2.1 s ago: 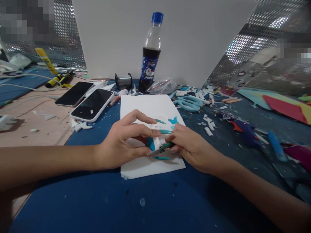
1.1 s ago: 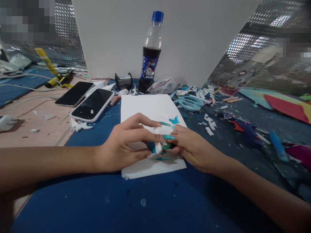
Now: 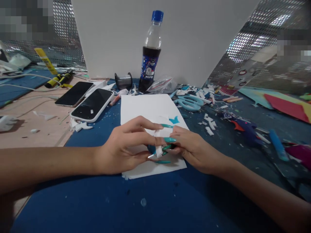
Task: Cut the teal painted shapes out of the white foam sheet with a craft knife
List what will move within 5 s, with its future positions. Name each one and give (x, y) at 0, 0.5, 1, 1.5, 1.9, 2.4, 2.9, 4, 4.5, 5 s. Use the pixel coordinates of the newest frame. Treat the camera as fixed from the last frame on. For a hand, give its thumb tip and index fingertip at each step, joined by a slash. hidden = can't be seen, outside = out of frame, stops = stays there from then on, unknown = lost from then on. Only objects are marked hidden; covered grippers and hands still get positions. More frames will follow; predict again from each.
green craft knife: (166, 149) (166, 147) (166, 148) (166, 149) (167, 147) (168, 148) (172, 144) (172, 141) stops
teal painted foam piece: (155, 151) (156, 151) (156, 151) (156, 154) (156, 154) (156, 156) (157, 157) (159, 148) stops
left hand: (153, 146)/(163, 146) (157, 152)/(162, 145) (157, 151)/(161, 146) (157, 154)/(162, 148) (158, 156)/(163, 147) (159, 159)/(163, 152) (161, 162)/(165, 153) (164, 167)/(165, 137) (159, 156)/(164, 137) (158, 155)/(168, 138)
right hand: (171, 144)/(173, 152) (171, 143)/(177, 152) (171, 141)/(179, 151) (169, 143)/(177, 153) (173, 140)/(173, 148) (170, 143)/(171, 152) (177, 143)/(174, 148) (174, 142)/(173, 148) (176, 140)/(174, 144) (176, 140)/(178, 146)

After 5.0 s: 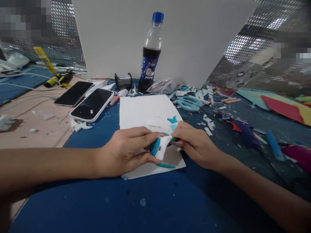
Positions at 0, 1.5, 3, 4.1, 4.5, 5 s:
green craft knife: (173, 140) (175, 144) (177, 128) (168, 141) (166, 140) (166, 145)
teal painted foam piece: (158, 146) (161, 153) (156, 141) (154, 136) (157, 142) (155, 140)
white foam offcut: hidden (169, 147) (182, 162) stops
left hand: (158, 155)/(168, 138) (161, 165)/(174, 145) (160, 153)/(164, 130) (161, 150)/(160, 128) (159, 150)/(162, 132) (163, 154)/(155, 136)
right hand: (176, 140)/(177, 146) (181, 144)/(179, 149) (165, 144)/(161, 143) (179, 141)/(174, 150) (174, 139)/(169, 148) (172, 147)/(170, 151)

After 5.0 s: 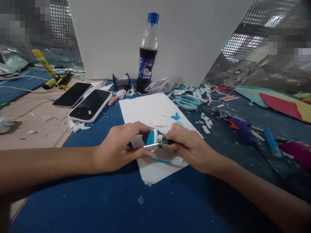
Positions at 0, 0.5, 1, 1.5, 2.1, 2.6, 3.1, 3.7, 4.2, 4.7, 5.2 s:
teal painted foam piece: (152, 138) (150, 139) (149, 140) (149, 138) (150, 141) (150, 141) (151, 143) (151, 144) (151, 145) (152, 146) (152, 148)
left hand: (159, 152)/(152, 135) (149, 141)/(150, 135) (150, 145)/(149, 140) (155, 148)/(146, 139) (157, 151)/(148, 140) (155, 151)/(149, 139) (158, 155)/(149, 142) (160, 154)/(150, 143) (159, 154)/(153, 141) (158, 157)/(153, 143) (158, 160)/(154, 146)

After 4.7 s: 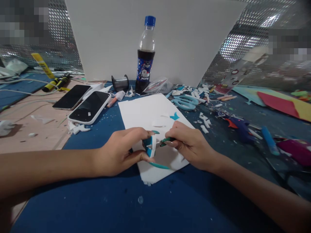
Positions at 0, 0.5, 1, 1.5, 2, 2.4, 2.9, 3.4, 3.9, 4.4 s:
green craft knife: (164, 142) (165, 142) (164, 142) (165, 141) (171, 133) (167, 139) (166, 139) (176, 126) (173, 127) (172, 131)
teal painted foam piece: (150, 146) (150, 148) (152, 150) (152, 150) (153, 143) (152, 142) (152, 142) (153, 143) (150, 139) (151, 138)
left hand: (156, 157)/(151, 143) (156, 159)/(152, 146) (155, 156)/(154, 143) (156, 156)/(157, 143) (148, 143)/(156, 137) (149, 142)/(156, 134) (144, 141)/(159, 136) (149, 143)/(159, 136) (156, 144)/(156, 132) (155, 143)/(158, 130)
right hand: (170, 142)/(169, 145) (170, 142)/(169, 145) (169, 143)/(167, 146) (172, 141)/(169, 145) (176, 132)/(175, 142) (170, 136)/(177, 144) (170, 137)/(175, 146) (179, 125)/(175, 139) (163, 140)/(160, 135) (161, 143)/(157, 141)

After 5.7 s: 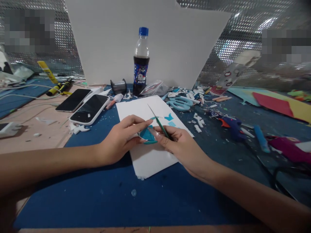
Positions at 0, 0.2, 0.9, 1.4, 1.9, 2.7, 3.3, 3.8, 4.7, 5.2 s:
green craft knife: (161, 126) (164, 124) (173, 117) (166, 116) (163, 117) (165, 117) (163, 119) (164, 118) (182, 110) (168, 129)
teal painted foam piece: (147, 135) (150, 131) (157, 118) (151, 120) (147, 121) (149, 118) (146, 123) (147, 126) (141, 119) (147, 130)
white foam sheet with teal shapes: (151, 132) (151, 132) (151, 132) (151, 132) (151, 132) (151, 132) (151, 132) (151, 132) (151, 125) (139, 144)
left hand: (144, 135)/(155, 122) (148, 139)/(145, 117) (144, 133)/(142, 136) (149, 130)/(145, 102) (150, 126)/(144, 104) (146, 125)/(150, 104) (147, 131)/(151, 108) (147, 133)/(151, 110) (142, 126)/(146, 111) (151, 136)/(154, 120)
right hand: (152, 131)/(150, 137) (153, 130)/(150, 130) (161, 120)/(158, 121) (157, 120)/(154, 123) (153, 123)/(150, 123) (154, 123)/(157, 129) (154, 124)/(161, 135) (159, 128)/(171, 134) (171, 114)/(177, 122) (159, 136)/(178, 143)

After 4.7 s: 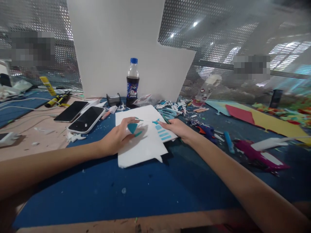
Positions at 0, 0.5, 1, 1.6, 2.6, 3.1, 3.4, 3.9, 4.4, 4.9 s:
green craft knife: (166, 120) (154, 136) (159, 122) (166, 119) hidden hidden hidden (159, 113) (172, 114) (170, 119)
teal painted foam piece: (132, 127) (136, 136) (140, 147) (137, 141) (135, 127) (136, 130) (139, 138) (140, 144) (140, 145) (139, 143)
white foam sheet with teal shapes: (141, 133) (130, 147) (127, 147) (127, 147) (129, 138) (130, 141) (136, 144) (129, 154) stops
left hand: (133, 133)/(136, 120) (139, 141)/(142, 127) (138, 152)/(147, 138) (135, 144)/(145, 134) (129, 128)/(141, 116) (130, 133)/(144, 122) (132, 142)/(148, 127) (135, 148)/(146, 124) (138, 149)/(145, 137) (139, 149)/(143, 132)
right hand: (157, 123)/(163, 130) (147, 142)/(162, 147) (157, 127)/(154, 115) (164, 123)/(168, 121) unknown

